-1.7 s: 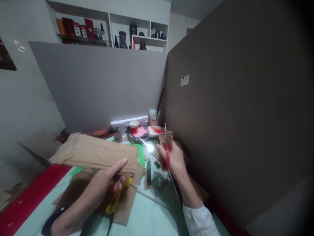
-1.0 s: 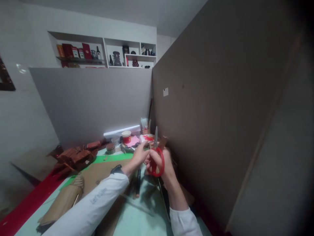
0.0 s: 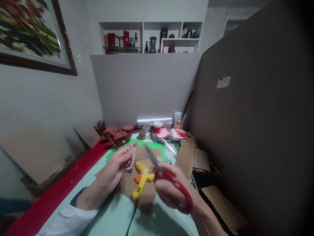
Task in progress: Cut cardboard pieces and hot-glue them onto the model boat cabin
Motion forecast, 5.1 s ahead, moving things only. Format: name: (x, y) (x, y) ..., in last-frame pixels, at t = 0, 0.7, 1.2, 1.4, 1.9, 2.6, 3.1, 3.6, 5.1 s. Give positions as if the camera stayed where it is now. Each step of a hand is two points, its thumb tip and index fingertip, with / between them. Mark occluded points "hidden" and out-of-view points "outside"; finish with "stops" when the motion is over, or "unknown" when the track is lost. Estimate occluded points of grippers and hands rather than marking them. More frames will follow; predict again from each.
red-handled scissors: (166, 178) (147, 187) (144, 187) (144, 191) (145, 190) (144, 190) (144, 190) (134, 209) (163, 206)
small red-and-white cardboard scrap: (132, 159) (128, 167) (130, 169) (131, 169) (130, 171) (129, 169) (130, 172) (116, 190) hidden
left hand: (137, 150)/(135, 154) (127, 167)/(130, 170) (128, 169)/(131, 171) (128, 171)/(132, 174) (127, 172)/(129, 173) (125, 170)/(128, 171) (128, 172)/(129, 176) (114, 187)/(117, 194) (132, 191)/(138, 189)
right hand: (153, 180)/(149, 172) (135, 194)/(144, 192) (130, 193)/(139, 194) (128, 196)/(137, 190) (128, 195)/(136, 188) (128, 197)/(138, 196) (136, 191)/(142, 198) (133, 208)/(134, 217) (145, 183)/(148, 193)

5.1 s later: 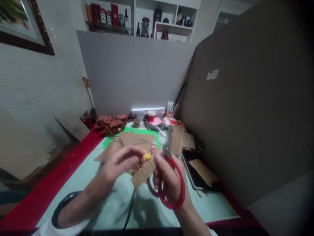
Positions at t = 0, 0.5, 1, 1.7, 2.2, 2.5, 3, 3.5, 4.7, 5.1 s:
red-handled scissors: (168, 167) (170, 174) (171, 179) (168, 203) (174, 196) (180, 178) (173, 171) (164, 171) (157, 183) (158, 183)
short brown cardboard strip: (144, 173) (154, 149) (159, 156) (157, 175) (153, 172) (157, 177) (150, 165) (148, 161) (146, 158) (146, 159)
left hand: (143, 159)/(146, 159) (154, 149)/(152, 155) (162, 155)/(159, 163) (163, 173)/(157, 182) (162, 175)/(159, 173) (165, 178)/(159, 177) (157, 164)/(150, 165) (153, 157)/(148, 164) (147, 154)/(146, 160) (147, 156)/(145, 163)
right hand: (154, 152)/(154, 162) (159, 180)/(162, 173) (162, 182)/(164, 181) (159, 197)/(164, 211) (165, 187)/(168, 204) (166, 175)/(171, 184) (160, 162)/(160, 168) (153, 161)/(154, 168) (146, 190)/(150, 187) (148, 182)/(156, 189)

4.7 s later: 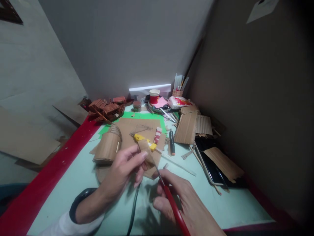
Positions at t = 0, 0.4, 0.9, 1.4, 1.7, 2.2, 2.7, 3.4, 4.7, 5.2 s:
red-handled scissors: (165, 189) (167, 189) (169, 191) (172, 190) (171, 188) (175, 193) (169, 184) (170, 189) (198, 211) (205, 186)
short brown cardboard strip: (148, 157) (148, 158) (149, 160) (153, 164) (151, 163) (155, 170) (152, 167) (154, 168) (155, 176) (162, 182)
left hand: (149, 151)/(148, 159) (149, 154)/(147, 164) (150, 156)/(145, 171) (154, 161)/(148, 176) (152, 159)/(146, 172) (154, 160)/(152, 169) (151, 159)/(148, 169) (155, 162)/(152, 174) (164, 180)/(165, 183) (167, 184)/(159, 192)
right hand: (151, 202)/(156, 194) (153, 190)/(164, 197) (151, 191)/(157, 196) (154, 185)/(156, 194) (154, 181)/(156, 194) (150, 193)/(154, 191) (148, 181)/(148, 188) (148, 182)/(149, 186) (175, 193)/(177, 172) (168, 173)/(171, 161)

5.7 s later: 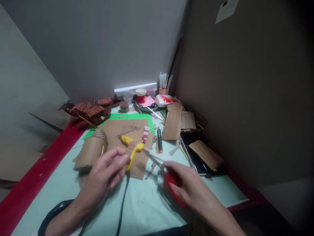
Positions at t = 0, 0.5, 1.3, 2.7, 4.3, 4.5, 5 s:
red-handled scissors: (168, 176) (165, 172) (163, 173) (163, 173) (176, 185) (163, 190) (165, 194)
short brown cardboard strip: (130, 153) (128, 153) (115, 150) (121, 159) (119, 147) (118, 149) (130, 158)
cardboard strip with red-and-white printed side: (145, 135) (145, 135) (148, 136) (135, 150) (140, 152) (139, 151) (152, 161)
left hand: (130, 154)/(127, 160) (129, 154)/(127, 155) (120, 151)/(120, 151) (129, 153)/(134, 155) (137, 148)/(128, 166) (135, 149)/(133, 166) (147, 158)/(132, 182)
right hand: (166, 180)/(164, 172) (164, 156)/(156, 155) (151, 140)/(150, 142) (143, 142)/(147, 144) (170, 201)/(164, 171) (150, 216)/(154, 174) (148, 196)/(152, 175)

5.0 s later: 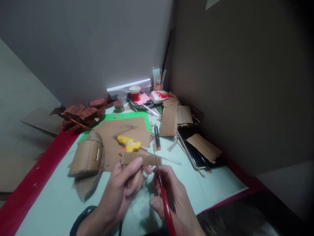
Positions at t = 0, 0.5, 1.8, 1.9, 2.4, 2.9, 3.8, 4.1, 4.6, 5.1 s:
red-handled scissors: (163, 193) (166, 192) (171, 198) (167, 197) (156, 199) (156, 197) (156, 195) (156, 191) (154, 187) (155, 187)
short brown cardboard strip: (125, 159) (128, 160) (121, 159) (120, 158) (114, 159) (114, 160) (114, 159) (114, 158) (113, 159) (118, 162)
cardboard strip with red-and-white printed side: (148, 160) (150, 160) (140, 163) (139, 161) (134, 157) (134, 158) (134, 157) (133, 156) (131, 157) (134, 158)
left hand: (143, 157)/(129, 184) (145, 158)/(129, 184) (142, 159)/(137, 155) (141, 158)/(135, 155) (136, 154)/(132, 150) (136, 155)/(130, 151) (137, 154)/(130, 152) (137, 153)/(127, 156) (135, 152)/(124, 156) (137, 157)/(131, 161)
right hand: (146, 197)/(150, 174) (152, 187)/(152, 176) (153, 221)/(153, 180) (148, 221)/(152, 175) (136, 214)/(140, 182) (136, 205)/(143, 188) (139, 200)/(148, 193) (140, 190)/(147, 190) (144, 181)/(152, 191) (138, 189)/(153, 190)

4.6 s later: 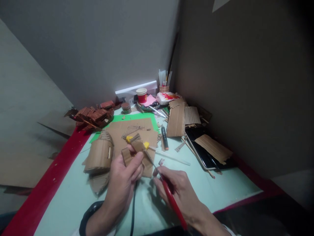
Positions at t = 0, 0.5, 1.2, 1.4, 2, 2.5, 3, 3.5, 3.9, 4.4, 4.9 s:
red-handled scissors: (165, 185) (166, 184) (162, 182) (163, 182) (164, 184) (162, 179) (165, 179) (194, 178) (186, 173) (179, 169) (183, 158)
short brown cardboard strip: (127, 157) (131, 159) (129, 157) (133, 159) (136, 162) (137, 159) (143, 163) (149, 167) (152, 176) hidden hidden
cardboard strip with red-and-white printed side: (142, 155) (146, 156) (144, 158) (148, 162) (152, 170) (149, 166) (153, 166) (157, 179) (162, 186) (160, 177) (162, 174)
left hand: (147, 150)/(136, 154) (149, 155)/(142, 159) (143, 153)/(138, 156) (146, 155)/(141, 160) (150, 156)/(148, 160) (149, 153)/(148, 156) (156, 160)/(155, 166) (160, 168)/(160, 173) (170, 181)/(165, 185) (165, 190)/(168, 175) (162, 189)/(168, 159)
right hand: (154, 179)/(162, 189) (149, 186)/(163, 188) (148, 187)/(163, 187) (147, 186)/(159, 186) (144, 187)/(153, 181) (146, 179)/(153, 182) (148, 176)/(157, 180) (178, 168)/(173, 161) (165, 183)/(171, 165) (159, 174)/(165, 162) (166, 171)/(167, 154)

